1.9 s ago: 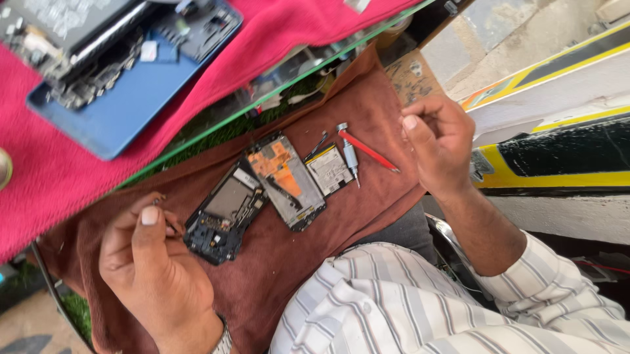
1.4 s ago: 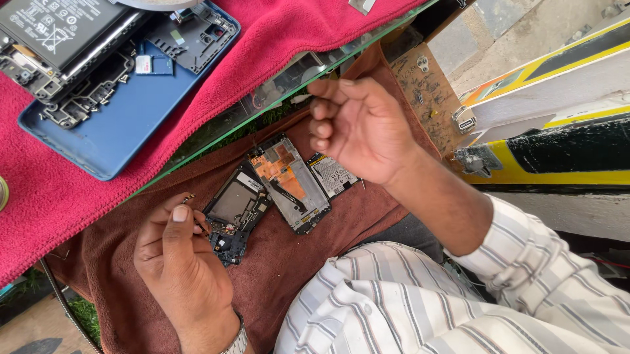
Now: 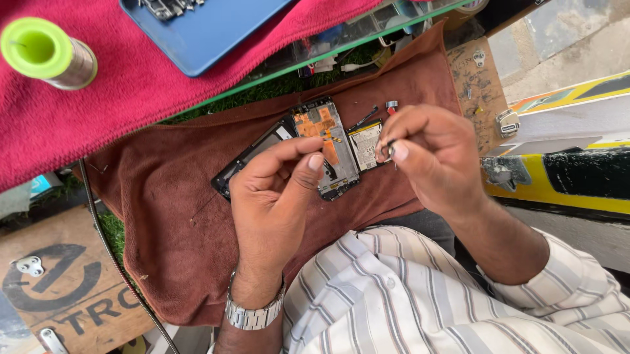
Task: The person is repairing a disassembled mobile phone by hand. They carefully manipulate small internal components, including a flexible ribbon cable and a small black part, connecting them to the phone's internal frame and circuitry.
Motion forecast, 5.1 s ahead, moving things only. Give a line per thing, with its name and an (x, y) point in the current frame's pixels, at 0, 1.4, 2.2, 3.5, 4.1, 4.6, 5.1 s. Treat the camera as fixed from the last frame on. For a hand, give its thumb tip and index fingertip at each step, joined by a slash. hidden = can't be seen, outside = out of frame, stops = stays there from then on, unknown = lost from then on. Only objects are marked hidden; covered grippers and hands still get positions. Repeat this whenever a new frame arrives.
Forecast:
small black flex ribbon cable: (390, 150) (385, 182) (387, 185) (408, 192) (396, 185) (402, 187) (405, 187)
left hand: (317, 161)/(318, 143) (374, 197)/(371, 177) (378, 203)/(373, 190) (377, 190)/(383, 175) (386, 203)/(387, 178) (395, 218)/(396, 185) (394, 217)/(396, 186)
right hand: (396, 149)/(391, 147) (396, 196)/(401, 179) (389, 195)/(406, 175) (416, 185)/(427, 180) (402, 183)/(411, 169) (407, 187)/(418, 175) (412, 187)/(421, 175)

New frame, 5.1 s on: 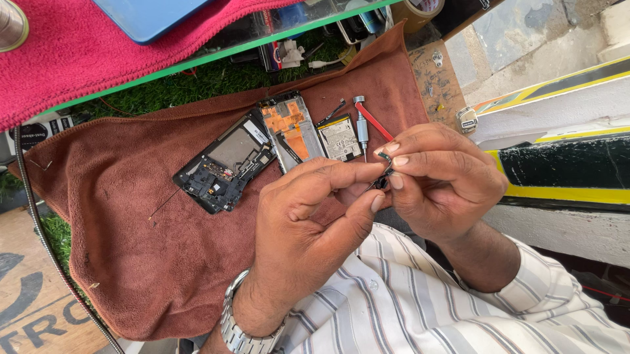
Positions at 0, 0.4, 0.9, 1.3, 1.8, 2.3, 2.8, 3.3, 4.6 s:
left hand: (375, 201)/(377, 170) (370, 188)/(370, 169) (379, 194)/(375, 168) (377, 196)/(374, 171) (375, 198)/(375, 172) (364, 185)/(360, 184) (365, 183)/(356, 182) (373, 191)/(366, 185) (360, 174)/(356, 164)
right hand: (392, 171)/(401, 159) (391, 176)/(398, 166) (389, 171)/(397, 155) (387, 168)/(395, 160) (393, 171)/(398, 157) (391, 174)/(390, 167) (389, 176)/(386, 162) (390, 176)/(390, 171) (397, 167)/(397, 157)

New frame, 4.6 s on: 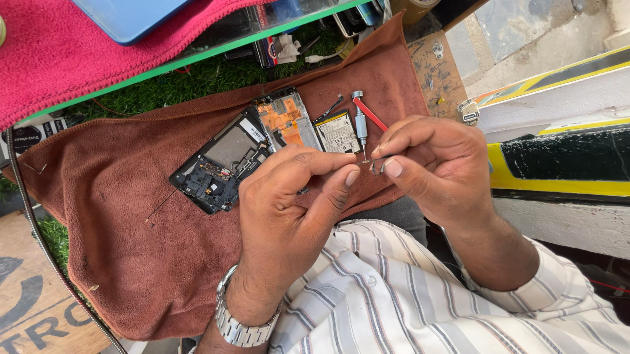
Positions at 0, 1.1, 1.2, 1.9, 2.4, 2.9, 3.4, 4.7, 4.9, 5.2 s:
small black flex ribbon cable: (375, 165) (377, 172) (377, 173) (367, 173) (363, 171) (367, 174) (370, 168) (366, 159) (361, 160) (366, 159)
left hand: (353, 172)/(348, 162) (370, 188)/(366, 174) (370, 189)/(367, 173) (359, 179)/(350, 160) (371, 187)/(359, 159) (348, 184)/(339, 153) (351, 186)/(345, 171) (356, 171)/(352, 157) (353, 174)/(348, 170) (344, 176)/(339, 170)
right hand: (392, 163)/(391, 154) (385, 174)/(389, 164) (383, 178)/(388, 165) (378, 181)/(380, 172) (379, 174)/(377, 166) (380, 180)/(379, 172) (384, 172)/(385, 166) (383, 156)/(379, 162) (375, 164)/(371, 161) (378, 177)/(373, 152)

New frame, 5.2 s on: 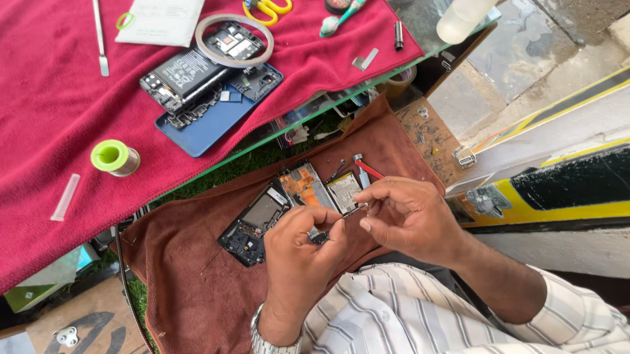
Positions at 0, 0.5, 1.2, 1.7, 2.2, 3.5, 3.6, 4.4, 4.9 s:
small black flex ribbon cable: (356, 208) (366, 224) (358, 208) (365, 208) (362, 211) (367, 216) (369, 218) stops
left hand: (339, 224)/(334, 219) (350, 226)/(357, 225) (351, 221)/(358, 222) (356, 227)/(363, 221) (357, 223)/(363, 227) (366, 226)/(368, 232) (368, 228)/(366, 233) (368, 228)/(364, 228) (363, 225)/(365, 224)
right hand: (368, 222)/(361, 202) (379, 216)/(377, 216) (375, 219)/(366, 213) (373, 219)/(371, 213) (379, 212)/(367, 209) (376, 215)/(373, 212) (377, 215)/(375, 214) (373, 217)/(371, 215) (373, 219)/(371, 218)

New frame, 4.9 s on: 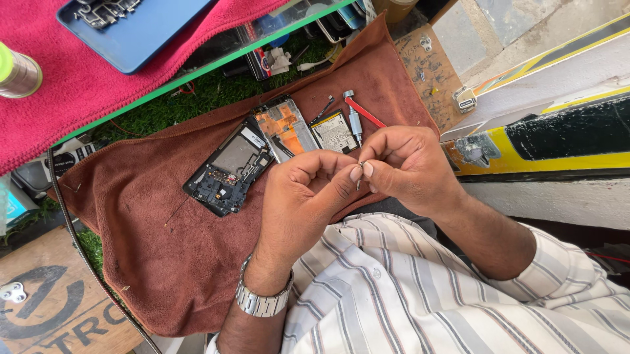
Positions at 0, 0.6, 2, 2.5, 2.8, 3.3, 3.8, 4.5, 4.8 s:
small black flex ribbon cable: (360, 171) (353, 166) (354, 153) (366, 157) (360, 151) (370, 142) (367, 145) (381, 129) hidden
phone display frame with copper foil: (287, 132) (287, 132) (287, 132) (287, 132) (287, 132) (289, 144) (290, 141) (330, 175) (343, 176)
left hand: (356, 174)/(358, 173) (351, 169)/(349, 169) (352, 167)/(356, 169) (193, 154)/(182, 148) (253, 153)/(236, 146) (284, 154)/(252, 130) (282, 143)/(249, 114) (301, 162)/(298, 136) (318, 173)/(331, 144)
right hand: (366, 167)/(364, 166) (368, 173)/(357, 167) (368, 159)/(359, 155) (374, 158)/(370, 150) (367, 164)/(368, 150) (369, 156)/(378, 138) (368, 159)/(377, 128) (392, 128)/(380, 118) (370, 150)/(366, 154)

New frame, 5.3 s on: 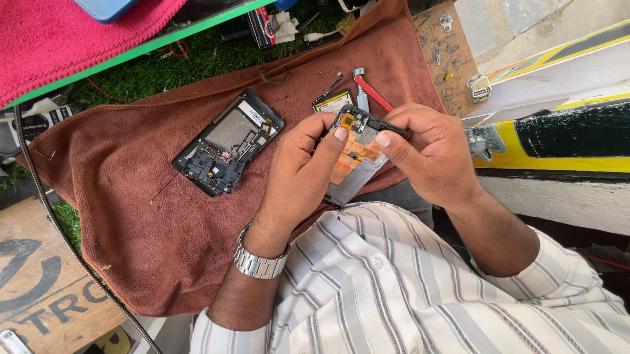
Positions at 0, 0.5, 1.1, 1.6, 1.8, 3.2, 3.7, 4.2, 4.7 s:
small black flex ribbon cable: hidden hidden hidden (391, 129) (411, 110) hidden hidden hidden hidden
phone display frame with copper foil: (354, 157) (347, 157) (334, 101) (285, 68) (310, 76) (28, 95) outside outside (133, 39)
left hand: (342, 131)/(355, 131) (334, 134)/(346, 135) (351, 161)/(349, 109) (279, 115)/(255, 65) (285, 117)/(263, 55) (2, 167)/(15, 118) outside (5, 150)/(26, 126) (174, 122)/(100, 53)
right hand: (381, 138)/(379, 141) (376, 142)/(370, 140) (385, 125)/(369, 120) (403, 128)/(396, 113) (416, 129)/(413, 104) (327, 79)/(320, 76) (274, 60)/(284, 50) (284, 88)/(289, 86) (288, 112)/(274, 95)

